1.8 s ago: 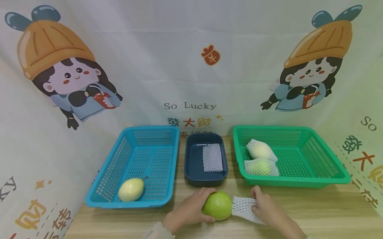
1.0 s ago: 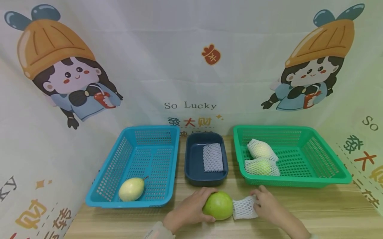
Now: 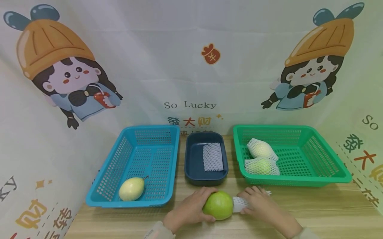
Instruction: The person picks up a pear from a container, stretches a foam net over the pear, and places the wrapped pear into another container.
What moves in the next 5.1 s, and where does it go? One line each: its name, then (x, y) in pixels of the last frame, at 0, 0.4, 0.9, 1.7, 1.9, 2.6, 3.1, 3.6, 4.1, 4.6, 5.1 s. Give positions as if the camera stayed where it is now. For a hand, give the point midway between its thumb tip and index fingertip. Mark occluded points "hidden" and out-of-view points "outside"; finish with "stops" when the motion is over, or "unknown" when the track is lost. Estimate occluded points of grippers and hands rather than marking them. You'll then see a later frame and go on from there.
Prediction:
white foam net sleeve: (243, 203) (243, 205) (245, 204) (249, 203) (248, 203) (244, 205) (244, 206) (244, 210) (245, 212) (246, 207) (255, 199)
left hand: (211, 198) (209, 197) (205, 192) (208, 200) (208, 200) (208, 200) (208, 201) (208, 201) (209, 202) (208, 201) (206, 203)
right hand: (232, 198) (231, 198) (235, 197) (241, 196) (238, 196) (230, 194) (230, 193) (226, 193) (235, 205) (234, 201) (230, 196)

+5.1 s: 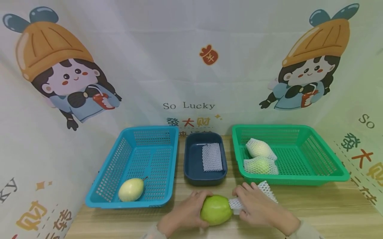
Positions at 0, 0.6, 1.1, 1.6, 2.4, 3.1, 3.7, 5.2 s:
white foam net sleeve: (254, 199) (250, 180) (250, 197) (251, 212) (247, 201) (241, 173) (225, 180) (223, 178)
right hand: (230, 196) (217, 191) unknown

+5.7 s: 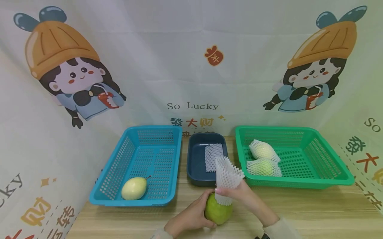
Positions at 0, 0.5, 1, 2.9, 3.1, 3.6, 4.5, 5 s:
white foam net sleeve: (227, 180) (225, 184) (224, 188) (222, 199) (220, 198) (216, 191) (213, 195) (215, 196)
left hand: (211, 201) (210, 202) (210, 202) (206, 195) (204, 196) (202, 192) (199, 202) (201, 204)
right hand: (213, 171) (211, 183) (211, 191) (218, 193) (219, 192) (221, 191) (219, 193) (220, 195)

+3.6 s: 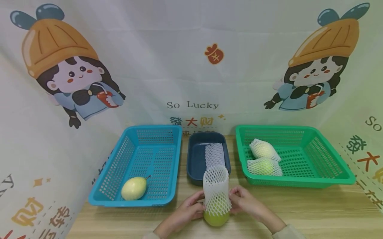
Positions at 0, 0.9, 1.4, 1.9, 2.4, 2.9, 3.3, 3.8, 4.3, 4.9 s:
white foam net sleeve: (217, 191) (213, 195) (216, 195) (218, 199) (218, 201) (218, 200) (219, 203) stops
left hand: (202, 192) (200, 202) (201, 204) (201, 205) (199, 207) (201, 215) (199, 197) (203, 202) (202, 200) (201, 198)
right hand: (222, 191) (219, 193) (221, 194) (222, 192) (224, 195) (224, 188) (223, 191) (224, 200) (223, 196) (226, 198)

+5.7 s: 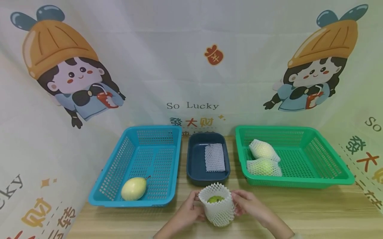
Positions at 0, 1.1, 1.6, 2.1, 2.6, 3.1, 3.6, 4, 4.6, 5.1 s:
left hand: (200, 195) (212, 196) (210, 199) (211, 201) (210, 202) (211, 199) (211, 198) (211, 199) (210, 203) (211, 208)
right hand: (223, 190) (223, 204) (224, 206) (227, 208) (227, 208) (226, 201) (217, 198) (218, 199) (219, 201) (219, 205)

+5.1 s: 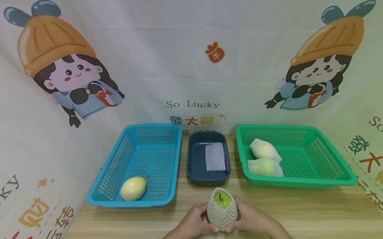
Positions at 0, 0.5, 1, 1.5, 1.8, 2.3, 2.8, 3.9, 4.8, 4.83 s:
left hand: (212, 208) (211, 209) (207, 197) (204, 199) (206, 200) (207, 199) (207, 201) (186, 191) (165, 197) (165, 197)
right hand: (220, 205) (218, 203) (220, 198) (225, 195) (222, 198) (222, 199) (222, 200) (214, 204) (214, 200) (214, 200)

